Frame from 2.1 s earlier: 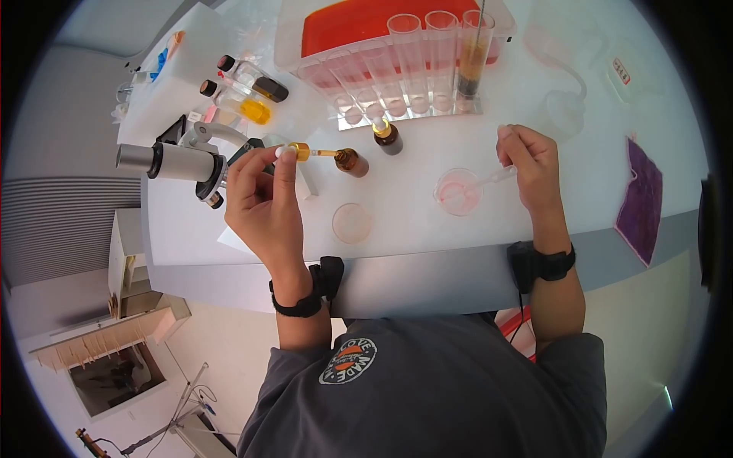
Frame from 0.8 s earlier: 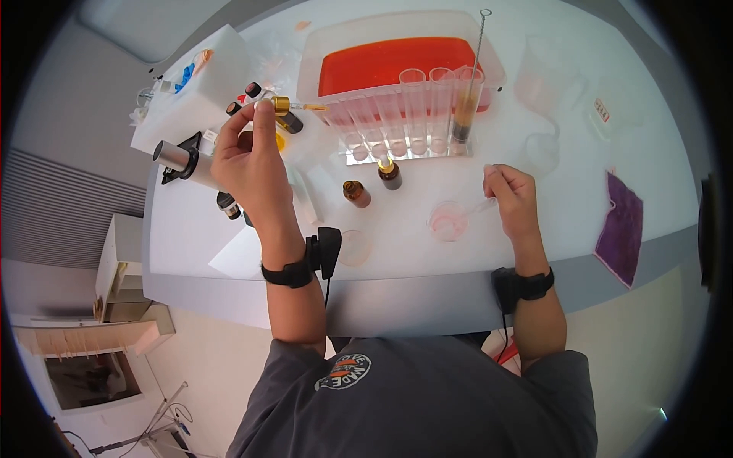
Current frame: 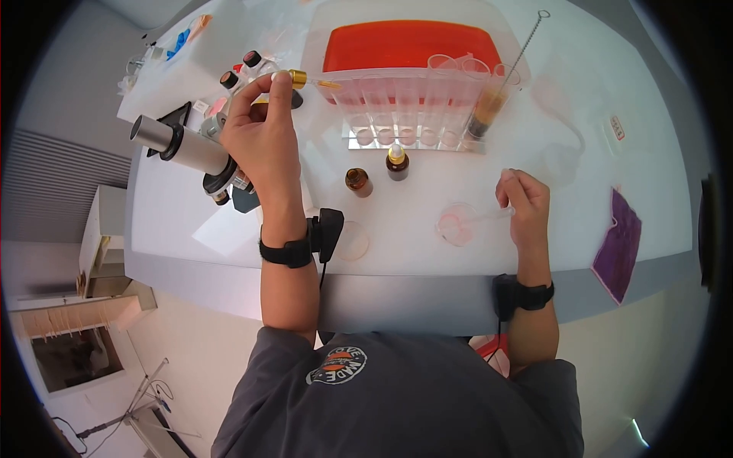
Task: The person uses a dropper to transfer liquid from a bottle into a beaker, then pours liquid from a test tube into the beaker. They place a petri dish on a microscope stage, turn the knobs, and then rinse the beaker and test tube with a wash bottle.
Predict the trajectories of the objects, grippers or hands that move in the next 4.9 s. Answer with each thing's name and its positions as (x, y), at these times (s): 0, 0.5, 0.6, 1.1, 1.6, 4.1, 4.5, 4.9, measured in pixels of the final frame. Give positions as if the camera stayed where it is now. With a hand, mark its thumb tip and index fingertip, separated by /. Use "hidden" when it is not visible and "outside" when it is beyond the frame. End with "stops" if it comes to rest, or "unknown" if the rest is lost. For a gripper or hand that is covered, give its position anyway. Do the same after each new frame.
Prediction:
gold-collared dropper with white bulb (yellow liquid): (298, 79) (302, 79) (303, 79) (305, 79) (307, 79) stops
left hand: (283, 73)/(276, 79) (288, 74)/(279, 77) (290, 74)/(279, 78) (292, 73)/(281, 77) stops

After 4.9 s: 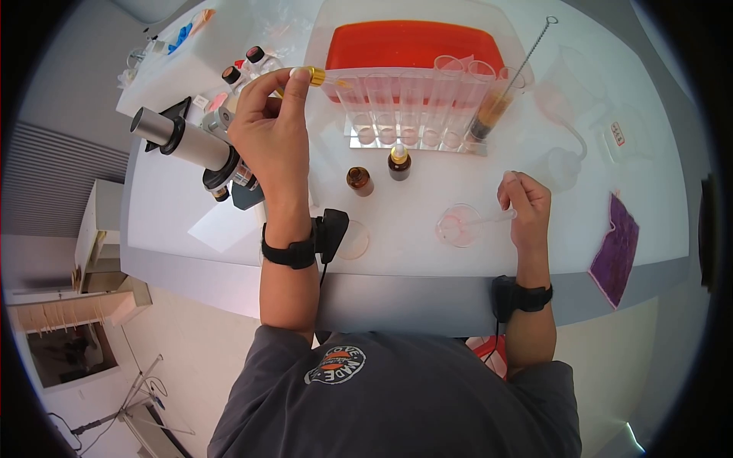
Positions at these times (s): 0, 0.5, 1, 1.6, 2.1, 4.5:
gold-collared dropper with white bulb (yellow liquid): (316, 77) (289, 106) (322, 161) (357, 174) hidden (354, 174)
gold-collared dropper with white bulb (red liquid): (399, 156) (399, 156) (399, 156) (399, 156) (401, 156) (369, 138)
left hand: (303, 71)/(292, 71) (272, 103)/(268, 104) (314, 161)/(306, 158) (363, 168)/(347, 150) (402, 156)/(390, 142) (367, 136)/(351, 131)

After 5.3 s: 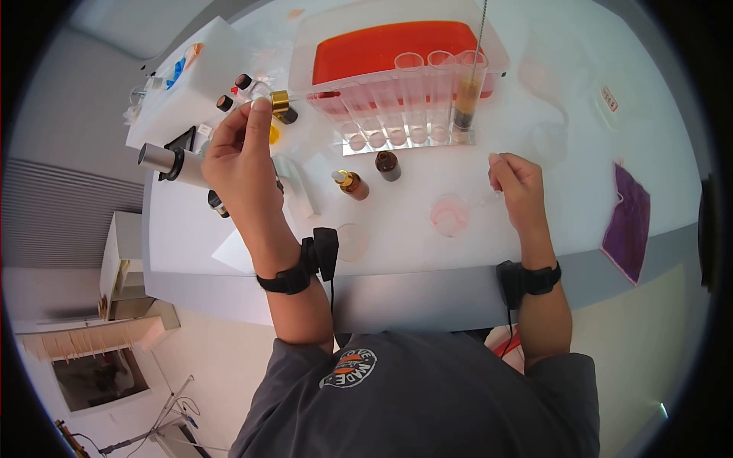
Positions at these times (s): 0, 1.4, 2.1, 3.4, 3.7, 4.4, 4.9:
gold-collared dropper with white bulb (red liquid): (279, 102) (284, 99) (285, 97) (290, 97) stops

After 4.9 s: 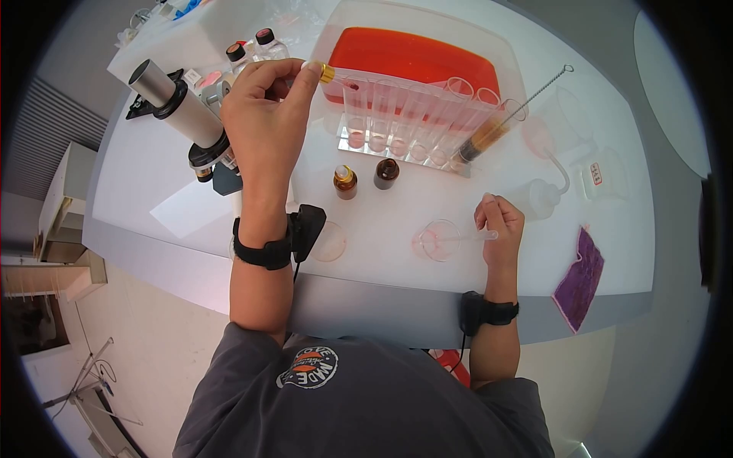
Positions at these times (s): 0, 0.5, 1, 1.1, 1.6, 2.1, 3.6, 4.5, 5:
gold-collared dropper with white bulb (red liquid): (326, 73) (327, 74) (324, 72) (350, 111) (381, 138) (378, 136) (389, 159) stops
clear test tube: (355, 113) (355, 113) (355, 113) (355, 113) (355, 113) (355, 113) (355, 113) (349, 94) (386, 194)
left hand: (314, 69)/(302, 71) (316, 70)/(303, 71) (315, 67)/(305, 71) (340, 96)/(327, 97) (391, 133)/(373, 126) (389, 131)/(371, 121) (355, 118)/(339, 89) (356, 102)/(333, 87) (369, 188)/(370, 151)

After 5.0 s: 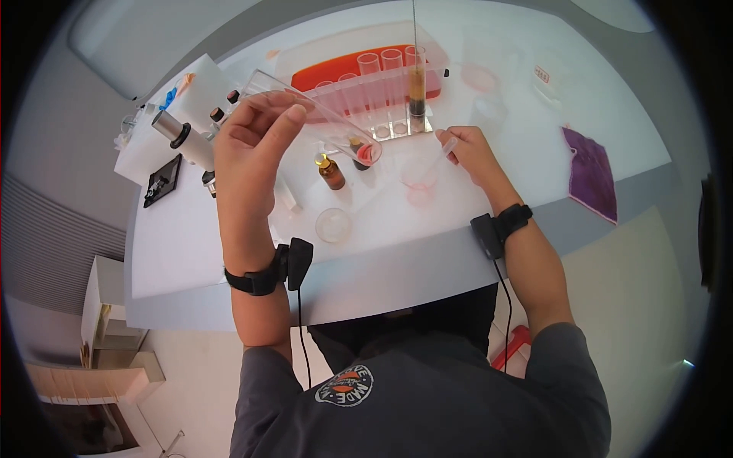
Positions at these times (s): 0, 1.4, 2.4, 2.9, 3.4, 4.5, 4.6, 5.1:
clear test tube: (315, 117) (309, 127) (306, 137) (294, 131) (296, 132) (302, 128) stops
right hand: (436, 131)/(446, 152) (433, 135)/(445, 155) (432, 137)/(444, 156) (447, 128)/(447, 135) (436, 200)/(414, 164) (419, 194)/(406, 163) stops

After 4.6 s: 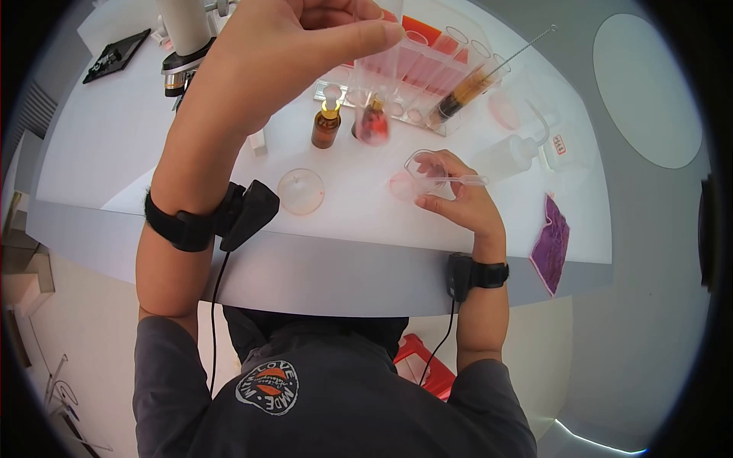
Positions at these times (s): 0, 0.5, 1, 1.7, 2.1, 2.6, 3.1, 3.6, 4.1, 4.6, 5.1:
left hand: (395, 27)/(376, 29) (392, 31)/(374, 30) (392, 33)/(369, 33) (394, 35)/(374, 35) (392, 35)/(373, 34) (398, 33)/(376, 34) (387, 33)/(374, 31) (395, 31)/(380, 36) (398, 34)/(383, 36) (398, 40)/(381, 40) (399, 43)/(380, 41)

